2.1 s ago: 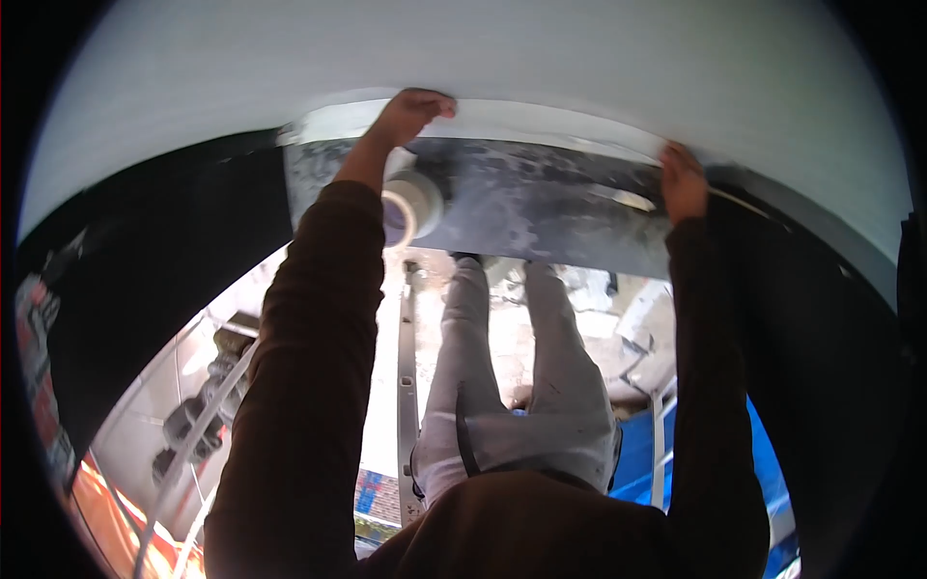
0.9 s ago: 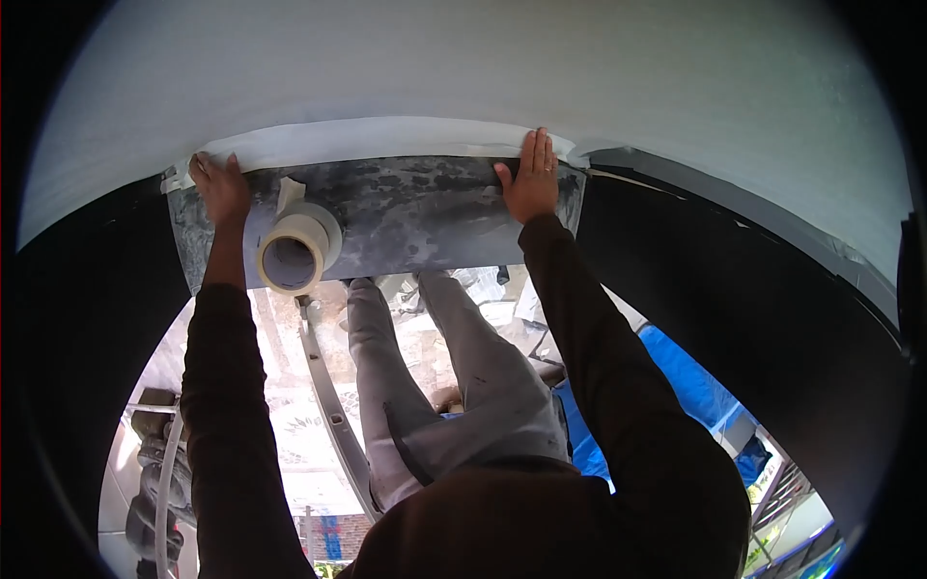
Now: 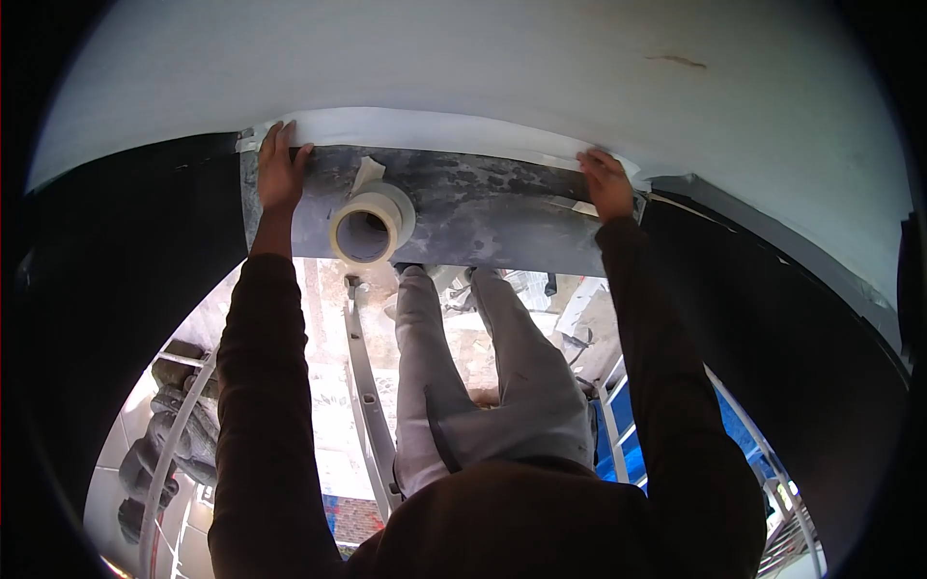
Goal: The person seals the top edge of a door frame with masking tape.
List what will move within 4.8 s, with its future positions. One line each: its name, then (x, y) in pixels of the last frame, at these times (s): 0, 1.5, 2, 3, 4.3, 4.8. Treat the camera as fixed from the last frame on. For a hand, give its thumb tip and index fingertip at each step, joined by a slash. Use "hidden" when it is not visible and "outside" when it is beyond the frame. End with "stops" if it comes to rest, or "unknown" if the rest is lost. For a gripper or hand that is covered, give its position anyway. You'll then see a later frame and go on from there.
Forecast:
left hand: (306, 144)/(293, 122) (363, 252)/(342, 232) (426, 321)/(392, 296) unknown
right hand: (587, 170)/(581, 157) (428, 199)/(428, 171) (610, 361)/(608, 331) unknown

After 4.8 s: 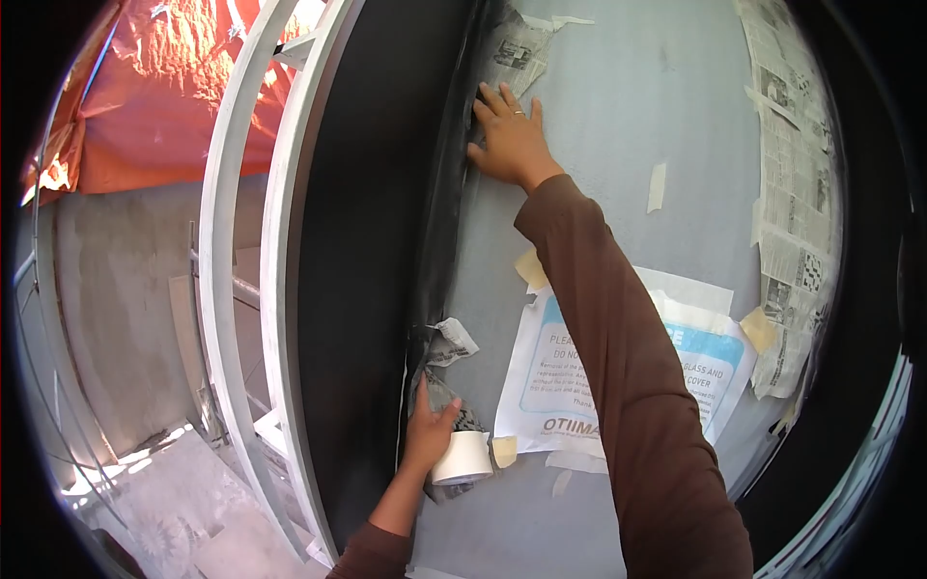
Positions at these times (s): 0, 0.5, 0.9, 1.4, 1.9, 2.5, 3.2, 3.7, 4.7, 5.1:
wide masking tape roll: (462, 457) (461, 505) (446, 497) (447, 480) (441, 496) (453, 485) (429, 509) (416, 538) outside outside
torn newspaper piece with crosswords and red print: (449, 384) (452, 398) (449, 400) (452, 402) (439, 394) (465, 396) (459, 417) stops
torn newspaper scrap with photo: (517, 55) (504, 56) (493, 108) hidden hidden hidden (528, 67) (494, 34) (500, 43) (507, 42)
left hand: (456, 406)/(420, 372) (473, 457)/(448, 416) (454, 447)/(425, 409) (450, 436)/(423, 402) (451, 457)/(427, 416) (463, 443)/(433, 400) (443, 466)/(421, 423) (413, 539)/(409, 505) (408, 559)/(404, 532) (436, 554)/(434, 525)
right hand: (473, 141)/(481, 98) (476, 119)/(480, 84) (494, 120)/(503, 86) (435, 396)/(432, 357) (450, 425)/(444, 389) (498, 426)/(498, 400) (449, 297)/(461, 261) (445, 53)/(496, 48) (459, 74)/(476, 75) (457, 62)/(493, 58)

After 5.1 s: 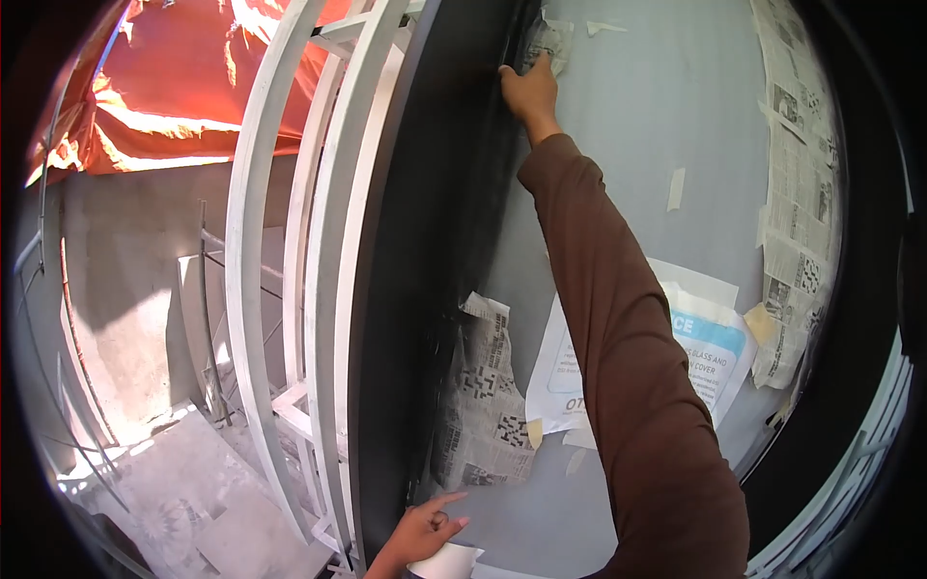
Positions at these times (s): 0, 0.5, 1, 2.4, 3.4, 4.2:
wide masking tape roll: (448, 563) (397, 567) (410, 561) hidden outside outside
torn newspaper piece with crosswords and red print: (484, 398) (484, 398) (484, 398) (470, 374) (446, 394) (449, 408)
torn newspaper scrap with photo: (547, 46) (542, 34) (540, 35) (524, 52) stops
left hand: (464, 525)/(461, 497) (396, 532)/(396, 511) (406, 534)/(403, 514) (447, 506)/(435, 496) (471, 540)/(465, 539) (474, 392)/(468, 389)
right hand: (501, 62)/(533, 60) (514, 46)/(530, 50) (515, 38)/(534, 37) (421, 420)/(456, 384) outside/(463, 568) outside

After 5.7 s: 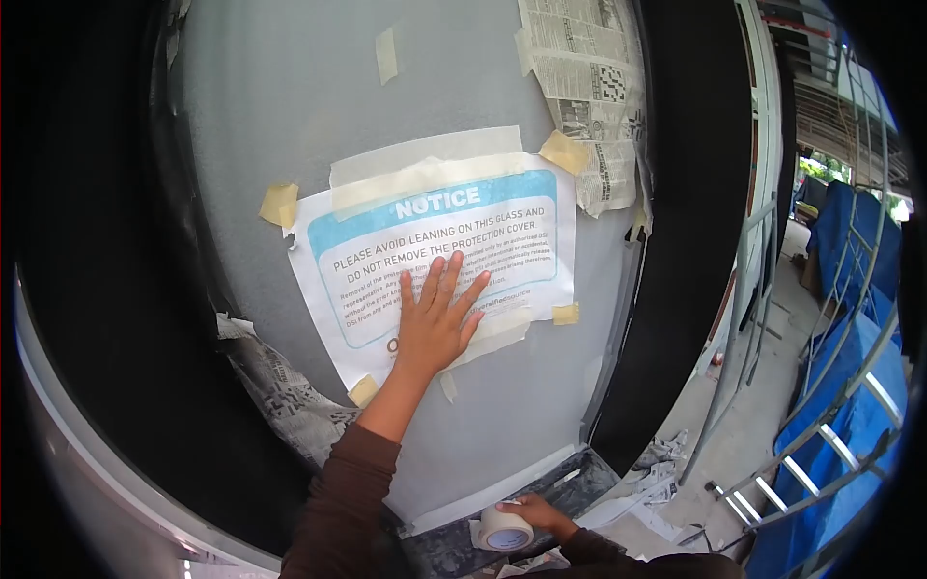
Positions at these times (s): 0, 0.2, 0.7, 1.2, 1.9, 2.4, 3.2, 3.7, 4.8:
wide masking tape roll: (505, 528) (524, 532) (512, 518) (498, 500) (414, 519) (413, 537) (426, 553) outside (436, 563)
left hand: (471, 314)/(474, 275) (471, 324)/(474, 283) (493, 443)/(479, 428) (512, 525)/(507, 512) (419, 544)/(413, 531) (417, 555)/(409, 548) (418, 564)/(414, 558) (415, 562)/(434, 559) (445, 565)/(419, 532)
right hand: (500, 506)/(503, 516) (515, 513)/(518, 518) (545, 471)/(531, 474) (509, 506)/(507, 488) (449, 519)/(441, 502) (444, 531)/(444, 524) (452, 530)/(452, 526) (440, 578)/(428, 571) (446, 532)/(444, 527)

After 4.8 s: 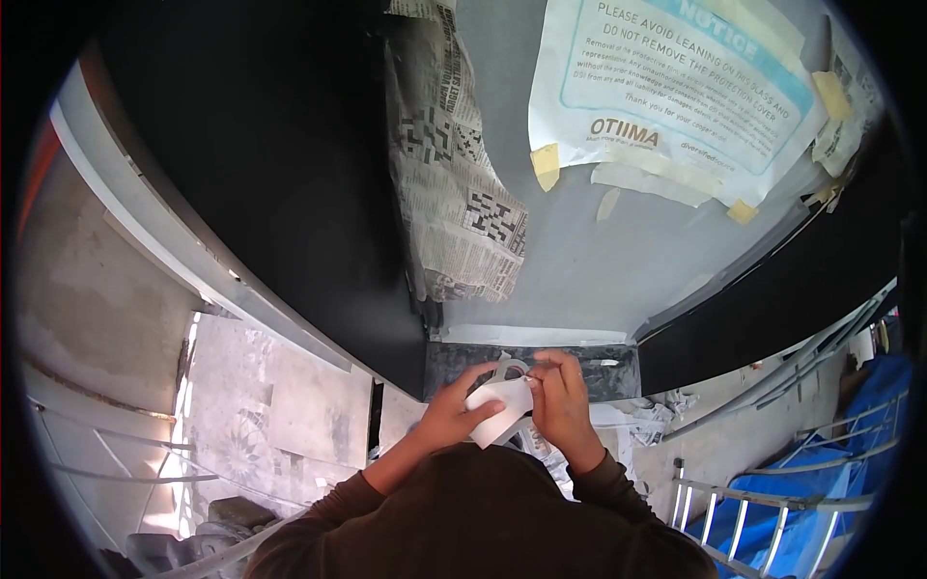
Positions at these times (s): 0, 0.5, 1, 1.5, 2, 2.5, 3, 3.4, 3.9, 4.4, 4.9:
wide masking tape roll: (498, 410) (496, 426) (478, 423) (437, 433) (470, 427) (560, 388) (582, 244) (571, 257) (597, 209) (562, 185) (546, 196)
torn strip of masking tape: hidden (523, 397) (527, 379) (493, 421) (531, 430) (618, 199) (589, 70) (609, 96) (549, 65) (535, 47) (527, 47)
left hand: (503, 413)/(493, 361) (498, 412)/(489, 368) (499, 421)/(496, 383) (488, 410)/(472, 411) (497, 397)/(489, 391) (566, 337)/(574, 293) (508, 128)/(572, 150) (533, 134)/(581, 164) (565, 137)/(570, 146) (537, 114)/(545, 128) (532, 134)/(539, 148)
right hand: (534, 378)/(537, 372) (542, 382)/(546, 375) (578, 339)/(581, 334) (514, 412)/(533, 349) (513, 417)/(514, 411) (635, 212)/(662, 132) (579, 113)/(628, 1) (592, 125)/(655, 12) (568, 3)/outside outside (539, 33)/outside

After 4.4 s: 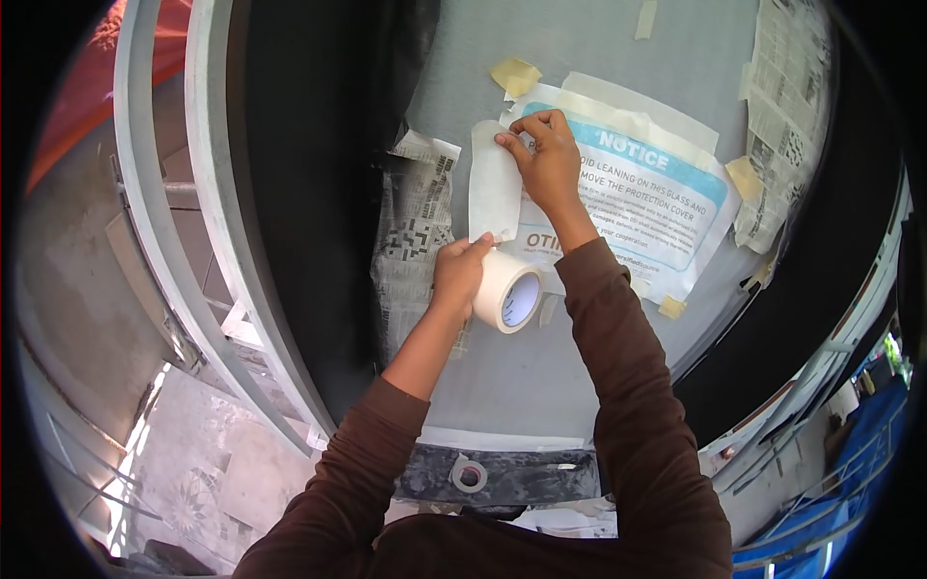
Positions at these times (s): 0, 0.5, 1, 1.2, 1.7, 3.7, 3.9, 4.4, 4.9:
wide masking tape roll: (505, 291) (494, 301) (464, 413) (439, 453) (414, 485) hidden (504, 492) (559, 574) outside
torn strip of masking tape: (494, 182) (487, 183) (488, 181) (483, 168) (478, 164) (466, 171) stops
left hand: (489, 236)/(495, 247) (486, 252)/(492, 263) (474, 371)/(476, 378) (447, 412)/(449, 419) (408, 448)/(415, 450) unknown
right hand: (500, 138)/(514, 133) (494, 173)/(483, 147) (469, 170)/(484, 120) (461, 201)/(473, 153) (467, 219)/(472, 177) unknown

